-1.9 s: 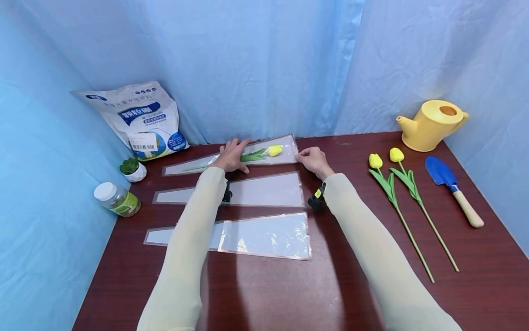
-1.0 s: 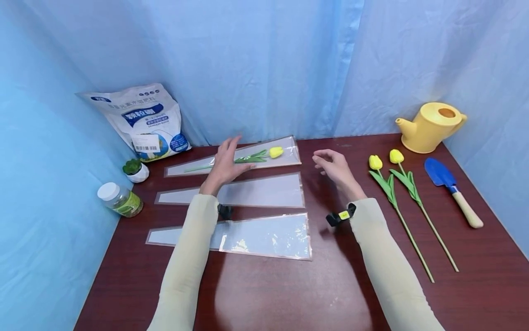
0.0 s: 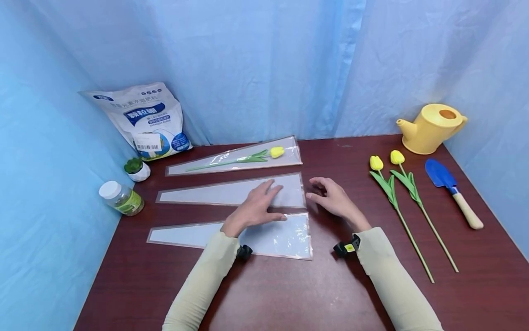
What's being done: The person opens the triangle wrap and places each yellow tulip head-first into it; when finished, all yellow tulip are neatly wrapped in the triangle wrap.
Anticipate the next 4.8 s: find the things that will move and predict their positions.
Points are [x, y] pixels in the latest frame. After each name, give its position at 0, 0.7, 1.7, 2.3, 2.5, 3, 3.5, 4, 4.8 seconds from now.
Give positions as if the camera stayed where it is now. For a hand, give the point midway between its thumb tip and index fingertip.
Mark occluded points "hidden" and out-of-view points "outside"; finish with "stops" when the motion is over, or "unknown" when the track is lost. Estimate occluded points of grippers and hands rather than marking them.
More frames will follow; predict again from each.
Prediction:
left hand: [288, 200] [298, 218] stops
right hand: [312, 187] [310, 193] [304, 193] [307, 194] [305, 195] [302, 183] [305, 175] [303, 174] [301, 177]

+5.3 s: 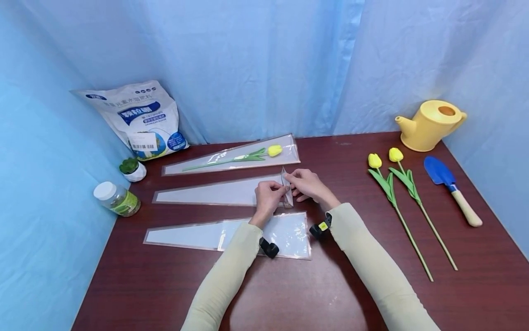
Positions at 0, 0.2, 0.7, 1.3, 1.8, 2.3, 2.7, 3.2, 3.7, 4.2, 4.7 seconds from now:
right hand: [290, 177] [289, 177] [300, 183] [303, 188] [303, 188] [303, 189] [314, 185] [364, 185] [396, 202] [404, 218] [406, 220]

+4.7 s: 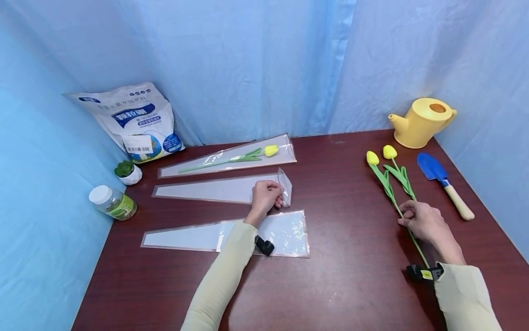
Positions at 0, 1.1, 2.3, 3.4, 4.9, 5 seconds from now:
yellow tulip: [395, 203] [385, 184] [378, 170] [352, 168] [347, 167] [347, 167]
right hand: [401, 215] [382, 194] [366, 172] [341, 169] [333, 168] [333, 168]

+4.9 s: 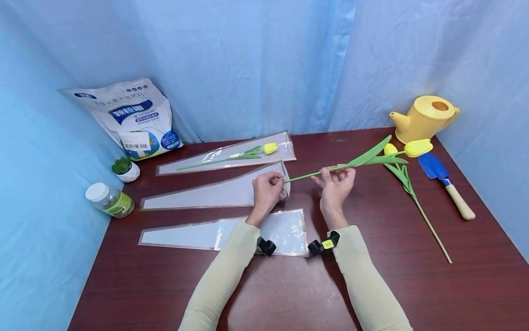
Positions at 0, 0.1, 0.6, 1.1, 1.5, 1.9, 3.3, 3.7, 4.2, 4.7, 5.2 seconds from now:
clear triangular flower sleeve: [230, 192] [230, 192] [236, 188] [237, 188] stops
yellow tulip: [347, 166] [347, 167] [347, 166] [335, 168] [329, 169] [328, 168] [307, 174] [296, 176] [291, 176] [282, 179] [281, 179]
left hand: [288, 178] [288, 177] [291, 174] [293, 174] [294, 173] [294, 173] [297, 173] stops
right hand: [333, 167] [333, 167] [332, 167] [323, 164] [325, 163] [337, 160] [333, 161] [320, 164] [328, 166] [319, 169] [324, 167]

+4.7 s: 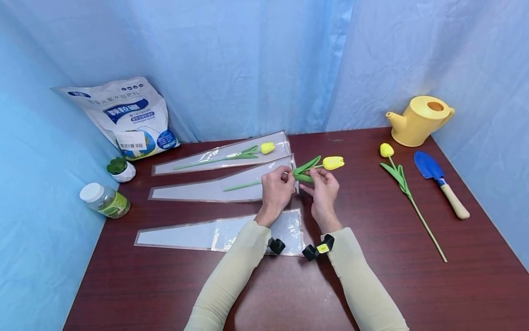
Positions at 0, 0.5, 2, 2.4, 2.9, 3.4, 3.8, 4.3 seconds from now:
clear triangular flower sleeve: [236, 188] [238, 187] [249, 182] [249, 182] [255, 180] stops
yellow tulip: [279, 178] [278, 178] [267, 180] [268, 180] [273, 178] [274, 178] [273, 179] [270, 180]
left hand: [296, 172] [296, 172] [279, 161] [260, 173] [263, 179] stops
right hand: [316, 169] [321, 167] [311, 169] [314, 169] [319, 166] [327, 163] [330, 163] [336, 162]

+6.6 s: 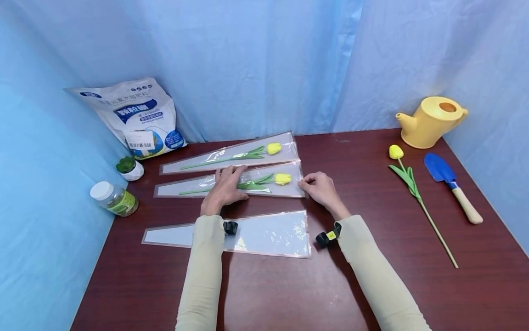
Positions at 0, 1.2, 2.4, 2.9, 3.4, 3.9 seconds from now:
left hand: [253, 179] [252, 174] [287, 238] [291, 249] stops
right hand: [303, 184] [318, 187] [310, 230] [309, 229] [308, 222] [305, 224]

